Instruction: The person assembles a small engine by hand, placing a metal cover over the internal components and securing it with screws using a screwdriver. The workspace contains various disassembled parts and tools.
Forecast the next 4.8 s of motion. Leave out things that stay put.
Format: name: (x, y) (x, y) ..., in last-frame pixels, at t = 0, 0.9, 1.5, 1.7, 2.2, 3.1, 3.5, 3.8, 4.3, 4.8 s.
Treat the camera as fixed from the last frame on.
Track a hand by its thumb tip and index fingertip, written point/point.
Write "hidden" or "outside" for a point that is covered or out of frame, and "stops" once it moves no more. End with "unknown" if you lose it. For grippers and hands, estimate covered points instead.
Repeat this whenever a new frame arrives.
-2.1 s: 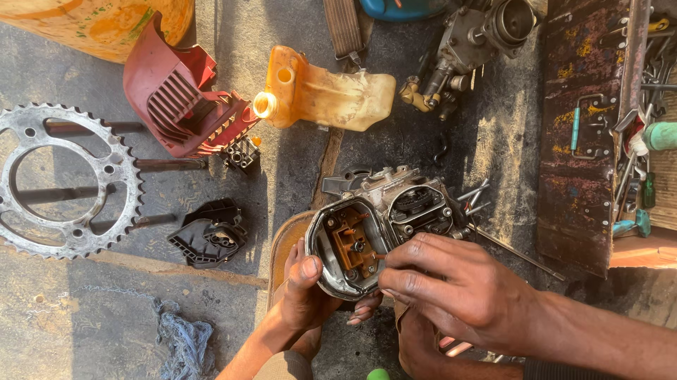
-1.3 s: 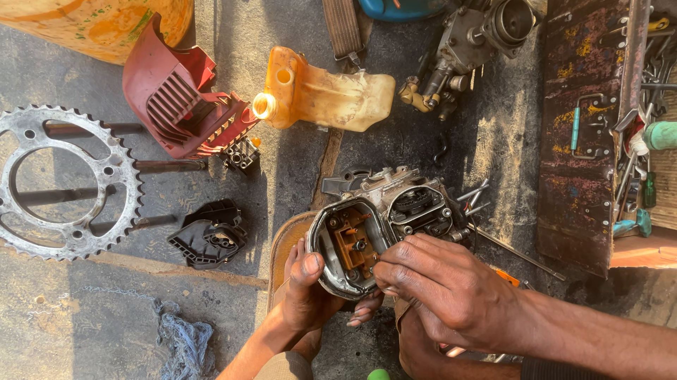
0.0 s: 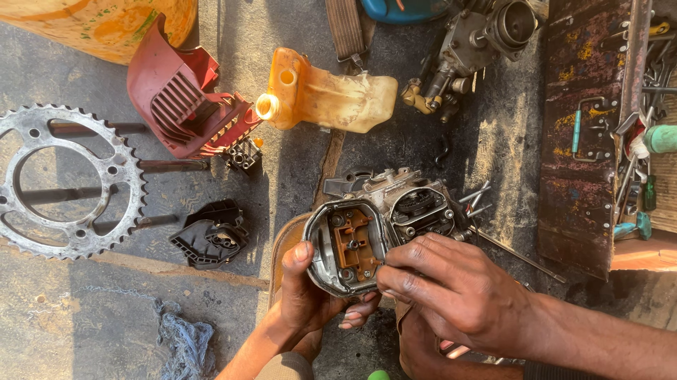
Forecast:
silver metal valve cover: (348, 248) (347, 252) (345, 256) (346, 265) (358, 273) (375, 282) (377, 282) (377, 280) (373, 284) (374, 289)
left hand: (301, 244)/(380, 246) (302, 229)/(387, 256) (291, 228)/(393, 247) (295, 232)/(393, 242) (312, 255)/(364, 237) (367, 343)/(387, 239) (384, 346)/(376, 233) (373, 334)/(381, 236) (364, 328)/(392, 241) (354, 316)/(379, 241)
right hand: (398, 295)/(385, 276) (421, 285)/(399, 273) (434, 246)/(433, 239) (447, 228)/(447, 221) (437, 196)/(438, 189) (415, 330)/(395, 281) (423, 325)/(403, 293) (426, 324)/(408, 283) (409, 284)/(410, 261) (395, 288)/(390, 260)

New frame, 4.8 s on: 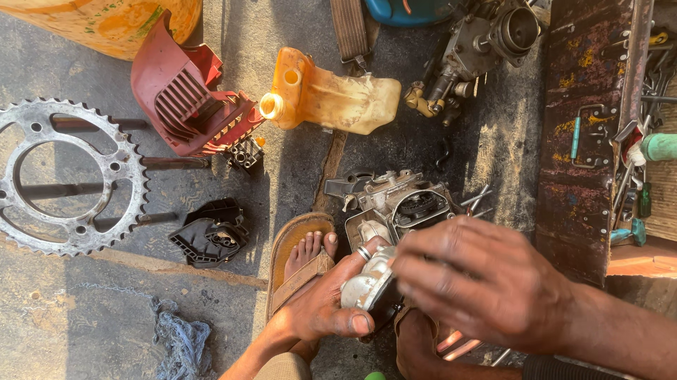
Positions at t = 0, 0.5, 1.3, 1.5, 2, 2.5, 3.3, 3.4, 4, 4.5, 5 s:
silver metal valve cover: (376, 291) (381, 293) (381, 296) (379, 298) (386, 305) (383, 302) (382, 304) (381, 303) (380, 301) (382, 302) (387, 295)
left hand: (356, 318)/(378, 243) (350, 308)/(380, 247) (357, 312)/(384, 255) (360, 318)/(391, 256) (356, 321)/(399, 267) (346, 312)/(394, 265) (336, 293)/(388, 255) (337, 292)/(388, 254) (353, 288)/(384, 257) (360, 291)/(327, 229) (368, 287)/(334, 234)
right hand: (398, 290)/(394, 263) (421, 314)/(406, 278) (414, 310)/(406, 278) (410, 307)/(408, 290) (410, 278)/(390, 277) (409, 278)/(389, 268) (406, 290)/(396, 276) (407, 286)/(397, 271) (410, 279)/(397, 259) (402, 274)/(393, 249) (420, 257)/(400, 247)

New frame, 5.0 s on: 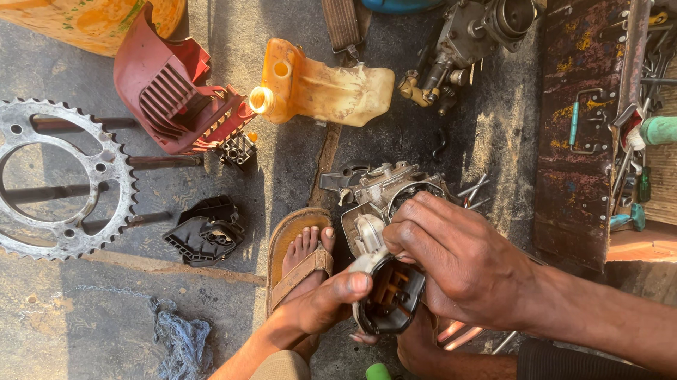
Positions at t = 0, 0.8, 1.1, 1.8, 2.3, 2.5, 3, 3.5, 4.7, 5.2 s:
silver metal valve cover: (386, 290) (387, 294) (380, 295) (375, 295) (374, 305) (373, 305) (369, 307) (368, 307) (367, 297) (348, 293)
left hand: (367, 282)/(332, 229) (354, 308)/(410, 249) (345, 296)/(395, 249) (345, 309)/(398, 244) (387, 347)/(407, 256) (380, 345)/(400, 252) (384, 340)/(396, 256) (382, 340)/(399, 256) (370, 329)/(386, 253) (309, 299)/(382, 259)
right hand: (418, 252)/(397, 243) (448, 276)/(417, 267) (446, 217)/(437, 224) (413, 315)/(398, 285) (416, 328)/(408, 302) (418, 329)/(405, 296) (414, 336)/(402, 310) (417, 336)/(403, 316) (429, 299)/(424, 277) (444, 267)/(437, 248)

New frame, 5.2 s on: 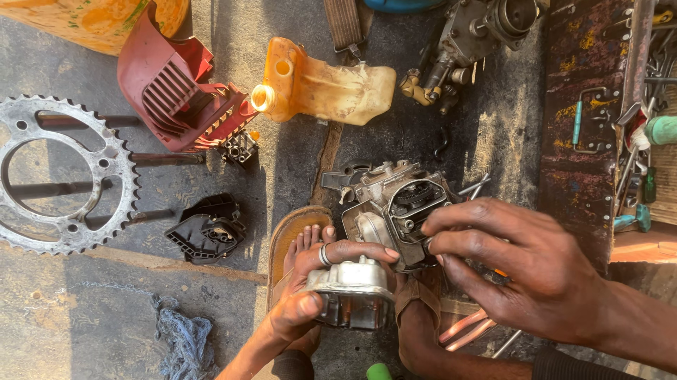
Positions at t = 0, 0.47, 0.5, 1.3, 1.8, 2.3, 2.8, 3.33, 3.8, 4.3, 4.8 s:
silver metal valve cover: (350, 292) (337, 285) (336, 285) (342, 271) (341, 262) (336, 259) (337, 256) (332, 259) (331, 265) (337, 270) (338, 270)
left hand: (311, 298)/(385, 259) (291, 266)/(383, 244) (291, 263)/(384, 241) (289, 236)/(382, 221) (294, 217)/(361, 222) (288, 209)/(376, 222) (289, 215)/(370, 219) (286, 207)/(381, 226) (287, 221)/(347, 228) (296, 226)/(349, 232) (297, 228)/(344, 232)
right hand: (447, 267)/(440, 247) (437, 277)/(426, 256) (436, 278)/(425, 256) (417, 299)/(404, 268) (384, 331)/(380, 256) (395, 305)/(383, 279) (392, 310)/(379, 287) (398, 269)/(399, 257) (382, 308)/(370, 249) (392, 297)/(372, 260) (391, 309)/(373, 274)

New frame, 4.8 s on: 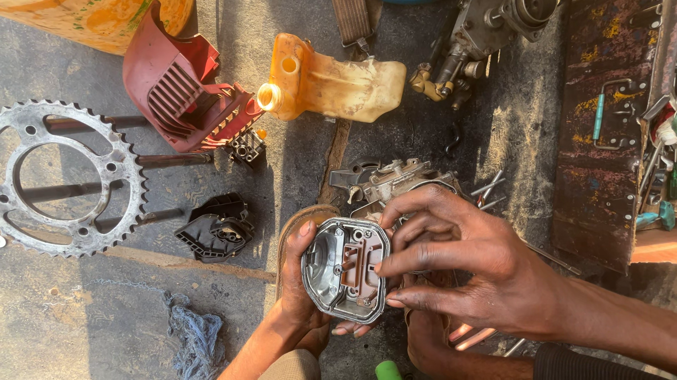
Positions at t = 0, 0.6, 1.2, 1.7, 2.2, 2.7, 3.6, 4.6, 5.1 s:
silver metal valve cover: (345, 269) (346, 267) (350, 232) (353, 236) (354, 242) (353, 242) (352, 243) (354, 238) (356, 233)
left hand: (303, 226)/(351, 229) (304, 222)/(362, 229) (284, 232)/(365, 207) (290, 236)/(357, 215) (302, 246)/(357, 224) (302, 247)/(357, 222) (297, 245)/(354, 225) (297, 237)/(359, 220) (305, 231)/(365, 219)
right hand: (399, 313)/(380, 277) (402, 302)/(384, 286) (397, 283)/(386, 238) (401, 281)/(382, 257) (405, 288)/(389, 262) (400, 290)/(388, 265) stops

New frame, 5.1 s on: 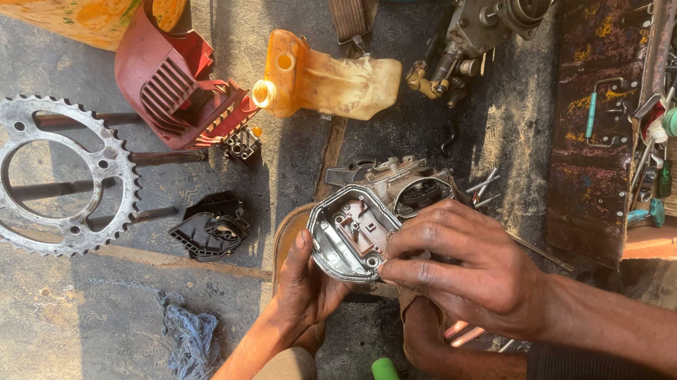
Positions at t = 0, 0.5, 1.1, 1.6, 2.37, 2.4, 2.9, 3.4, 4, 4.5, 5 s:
silver metal valve cover: (353, 233) (352, 220) (353, 225) (356, 240) (363, 240) (363, 240) (363, 238) (360, 237) (351, 257) (356, 264) (357, 265)
left hand: (302, 232)/(362, 219) (301, 222)/(355, 204) (294, 220)/(369, 193) (305, 238)/(359, 214) (322, 257)/(356, 192) (321, 257)/(356, 192) (321, 259)/(355, 193) (350, 281)/(333, 191) (377, 322)/(319, 219) (388, 329)/(328, 243) (391, 335)/(333, 248)
right hand: (400, 291)/(384, 268) (397, 272)/(391, 250) (424, 239)/(424, 238) (409, 262)/(404, 245) (390, 303)/(388, 284) (391, 303)/(389, 284) (409, 291)/(390, 271) (412, 271)/(396, 275) (436, 239)/(432, 220) (415, 289)/(402, 263) (413, 292)/(403, 270)

